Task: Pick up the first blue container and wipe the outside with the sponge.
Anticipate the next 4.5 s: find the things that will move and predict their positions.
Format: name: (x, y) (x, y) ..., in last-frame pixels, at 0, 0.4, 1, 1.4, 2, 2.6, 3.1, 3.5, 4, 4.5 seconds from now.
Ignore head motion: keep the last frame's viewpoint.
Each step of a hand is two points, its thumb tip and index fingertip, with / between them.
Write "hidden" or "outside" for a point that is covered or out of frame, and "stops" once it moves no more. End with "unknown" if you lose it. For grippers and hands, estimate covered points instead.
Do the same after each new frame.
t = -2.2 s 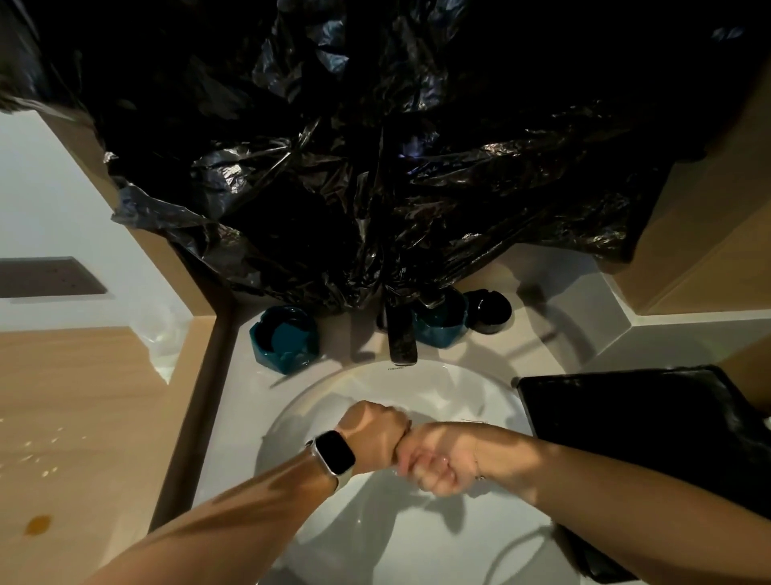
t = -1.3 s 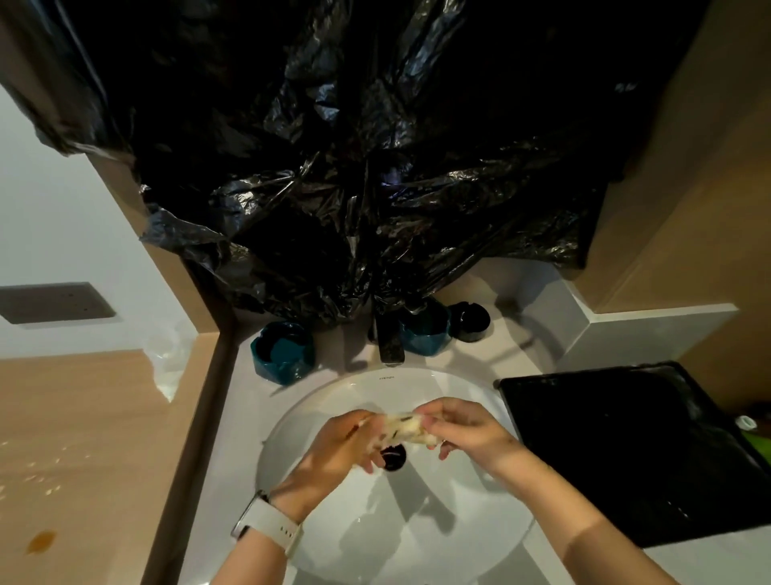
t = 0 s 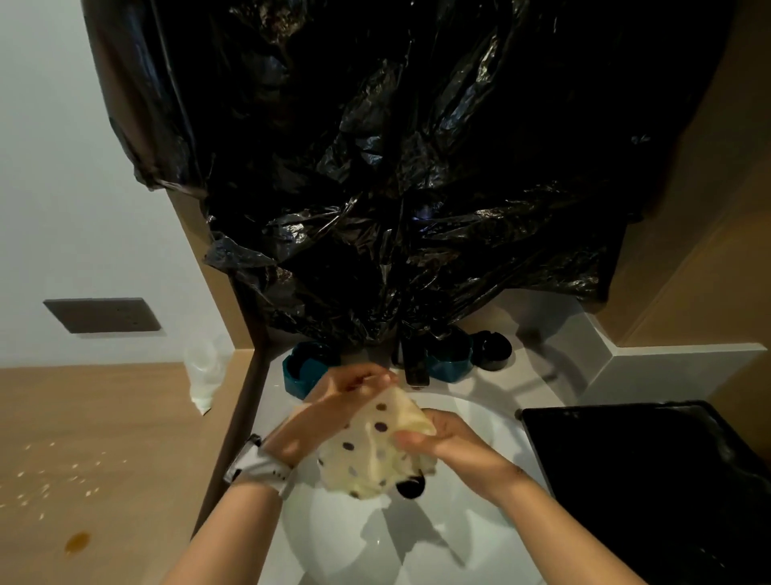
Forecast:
cream polka-dot sponge cloth: (372, 445) (372, 455) (393, 451) (460, 491) (487, 502) (446, 467) (435, 442) (414, 468) (422, 471) (423, 473)
teal hexagonal ceramic container: (308, 370) (308, 370) (318, 396) (371, 436) (399, 433) (401, 459) (407, 444) (405, 433) (416, 433) (418, 433)
left hand: (388, 377)/(401, 382) (289, 372)/(265, 382) (302, 401)/(294, 404) (359, 446)/(353, 421) (385, 452)/(402, 399) (399, 434)/(397, 445) (414, 428)/(418, 431) (390, 409)/(427, 436) (416, 406)/(424, 421) (410, 408)/(448, 446)
right hand: (391, 439)/(392, 442) (379, 406)/(357, 421) (412, 420)/(389, 419) (477, 448)/(450, 446) (518, 467)/(488, 447) (448, 505)/(420, 459) (405, 481)/(417, 479) (395, 449)/(391, 438) (402, 433)/(396, 432) (403, 450)/(401, 466)

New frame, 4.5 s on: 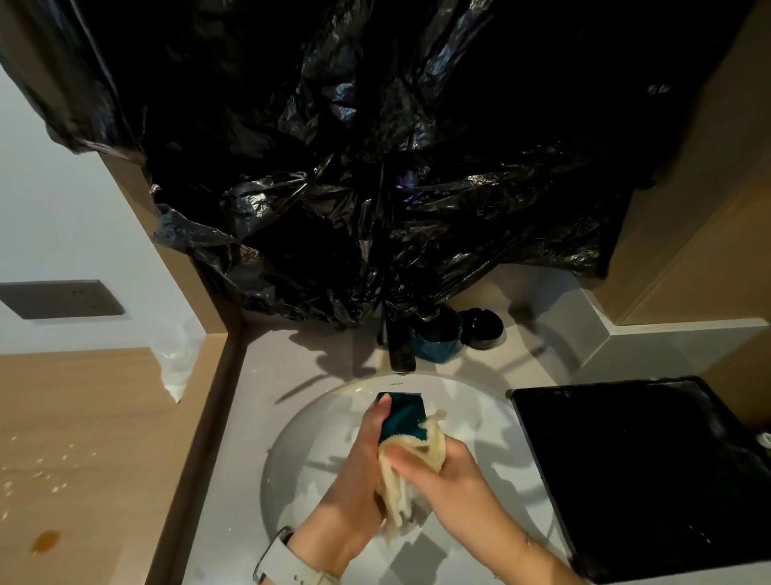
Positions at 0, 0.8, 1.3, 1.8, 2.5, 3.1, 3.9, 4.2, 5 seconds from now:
cream polka-dot sponge cloth: (406, 470) (421, 467) (425, 478) (425, 472) (404, 476) (414, 462) (398, 490) (405, 484) (407, 479)
teal hexagonal ceramic container: (401, 426) (396, 445) (403, 442) (402, 440) (398, 431) (396, 425) (396, 429) (394, 443) (391, 440)
left hand: (392, 398)/(434, 437) (400, 414)/(396, 388) (402, 421)/(409, 396) (412, 421)/(406, 397) (370, 389)/(408, 389) (395, 406)/(391, 370) (374, 394)/(427, 426) (372, 402)/(392, 401) (395, 413)/(394, 405)
right hand: (384, 447)/(382, 463) (413, 414)/(390, 423) (417, 418)/(396, 427) (403, 424)/(395, 432) (389, 429)/(381, 448) (398, 412)/(384, 427) (371, 448)/(369, 475) (386, 433)/(376, 448) (395, 422)/(385, 441)

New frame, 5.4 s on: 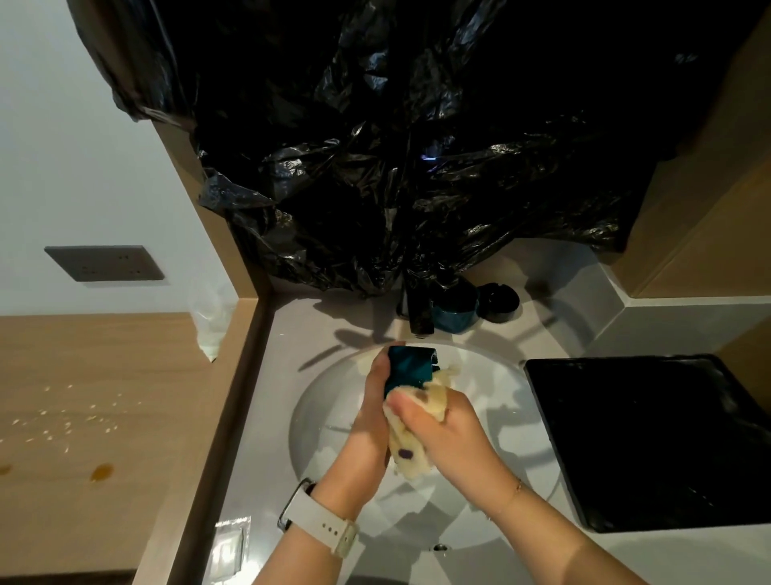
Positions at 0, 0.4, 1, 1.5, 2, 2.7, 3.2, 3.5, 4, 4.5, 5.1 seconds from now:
cream polka-dot sponge cloth: (412, 428) (407, 432) (379, 436) (405, 415) (407, 426) (427, 413) (415, 418) (409, 425) (417, 433) (417, 433) (415, 440)
teal hexagonal ceramic container: (410, 381) (407, 384) (405, 393) (397, 399) (405, 387) (396, 417) (396, 431) (400, 430) (412, 427) (411, 431) (415, 433)
left hand: (399, 354)/(431, 382) (382, 354)/(435, 367) (385, 380)/(404, 369) (405, 408)/(404, 381) (380, 350)/(428, 374) (390, 375)/(429, 388) (392, 380)/(427, 395) (388, 381)/(425, 402) (394, 387)/(426, 406) (390, 390)/(424, 407) (389, 394)/(414, 401)
right hand: (392, 391)/(386, 404) (388, 392)/(384, 409) (382, 409)/(369, 415) (402, 366)/(391, 379) (392, 412)/(401, 415) (416, 420)/(426, 411) (415, 412)/(416, 416) (428, 449)/(437, 453) (429, 481)/(454, 468) (415, 470)/(440, 461) (407, 480)/(442, 477)

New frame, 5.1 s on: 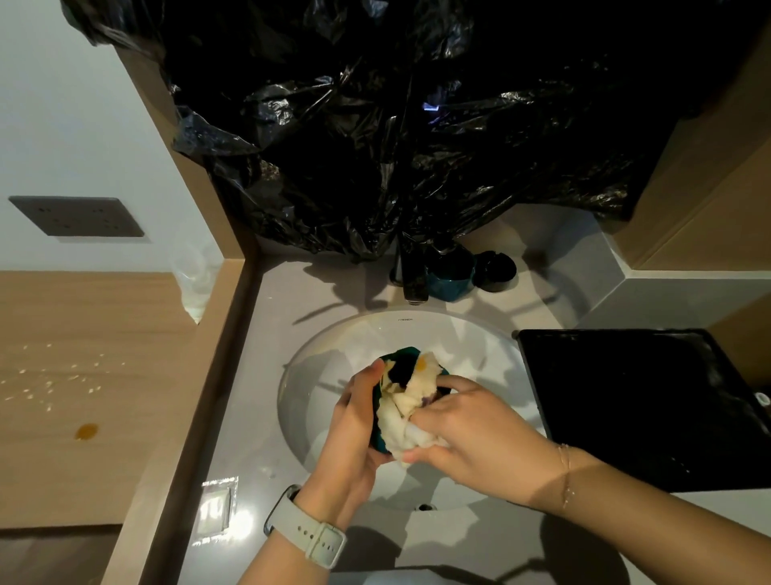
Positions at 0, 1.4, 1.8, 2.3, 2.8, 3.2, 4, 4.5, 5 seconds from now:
cream polka-dot sponge cloth: (406, 406) (392, 402) (382, 406) (415, 385) (403, 391) (402, 398) (402, 414) (450, 343) (428, 366)
teal hexagonal ceramic container: (406, 399) (405, 389) (401, 386) (411, 412) (403, 407) (408, 415) (400, 407) (386, 374) (400, 382)
left hand: (381, 360)/(406, 368) (378, 348)/(417, 368) (375, 351)/(417, 372) (388, 356)/(423, 371) (382, 358)/(411, 375) (385, 368)/(418, 382) (371, 367)/(393, 367) (349, 339)/(385, 342) (397, 337)/(386, 328)
right hand: (397, 446)/(431, 443) (385, 442)/(417, 436) (365, 428)/(399, 430) (430, 391)/(420, 383) (400, 394)/(403, 389) (403, 397)/(408, 406) (404, 398)/(400, 416) (437, 333)/(439, 334) (427, 356)/(420, 341)

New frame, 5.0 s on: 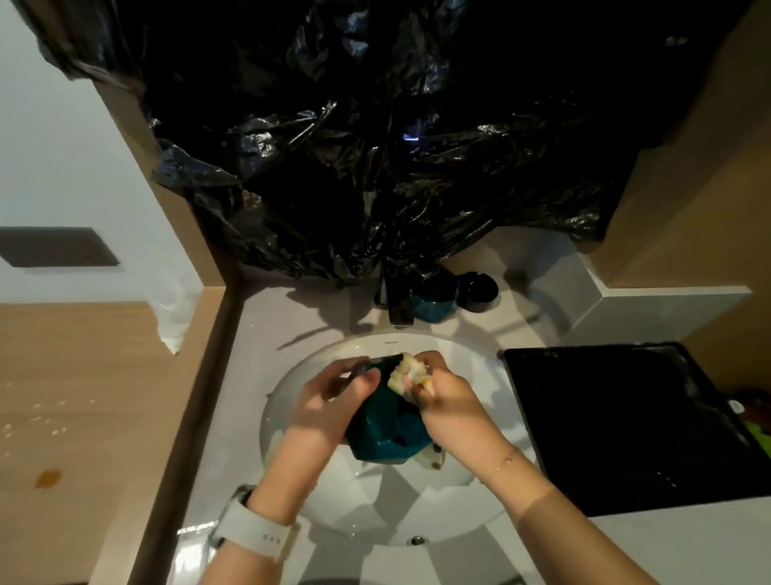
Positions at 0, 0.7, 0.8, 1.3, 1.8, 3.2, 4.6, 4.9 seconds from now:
cream polka-dot sponge cloth: (416, 392) (399, 447) (394, 438) (410, 418) (409, 420) (409, 370) (370, 374) (381, 371)
teal hexagonal ceramic container: (388, 411) (373, 385) (379, 392) (385, 410) (388, 392) (382, 390) (371, 436) (379, 424)
left hand: (383, 365)/(372, 356) (365, 337)/(361, 333) (373, 347)/(365, 339) (389, 373)/(368, 372) (377, 357)/(367, 341) (352, 344)/(379, 362) (357, 389)/(376, 378) (355, 372)/(377, 386)
right hand: (414, 382)/(406, 367) (395, 383)/(393, 414) (394, 384)/(389, 409) (406, 395)/(402, 409) (407, 392)/(393, 390) (407, 366)/(394, 350) (368, 392)/(350, 371) (403, 371)/(369, 378)

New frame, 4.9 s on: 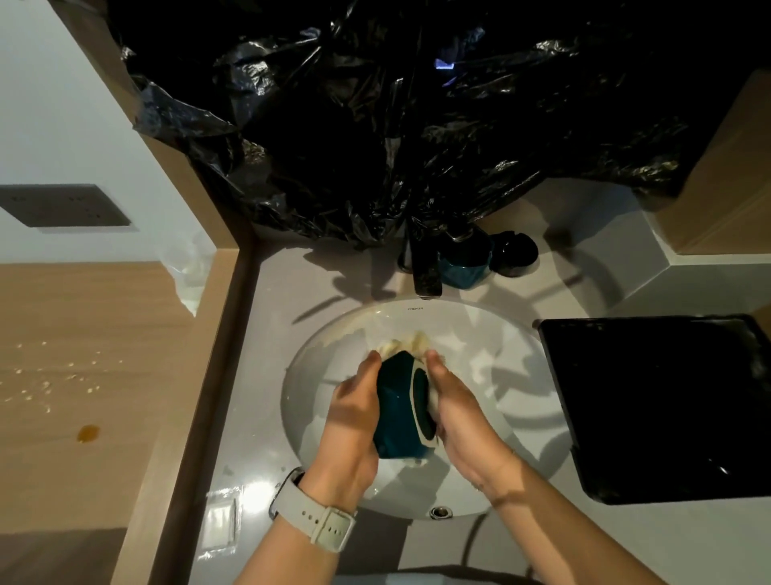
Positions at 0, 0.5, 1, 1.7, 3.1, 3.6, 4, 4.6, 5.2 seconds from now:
cream polka-dot sponge cloth: (406, 347) (431, 416) (418, 376) (431, 386) (450, 432) (450, 386) (443, 365) (437, 412) (438, 352)
teal hexagonal ceramic container: (404, 405) (386, 375) (401, 413) (396, 383) (400, 393) (407, 393) (413, 395) (398, 398) (406, 404)
left hand: (378, 348)/(402, 364) (374, 332)/(379, 379) (388, 349)/(420, 366) (372, 335)/(403, 354) (371, 345)/(398, 356) (382, 339)/(408, 355) (389, 344)/(420, 361) (373, 346)/(397, 362) (387, 344)/(411, 357)
right hand: (431, 348)/(393, 355) (456, 370)/(413, 372) (408, 390)/(396, 382) (424, 393)/(411, 392) (449, 392)/(431, 371) (437, 377)/(429, 361) (432, 379)/(429, 369) (429, 425)/(415, 405) (432, 356)/(425, 367)

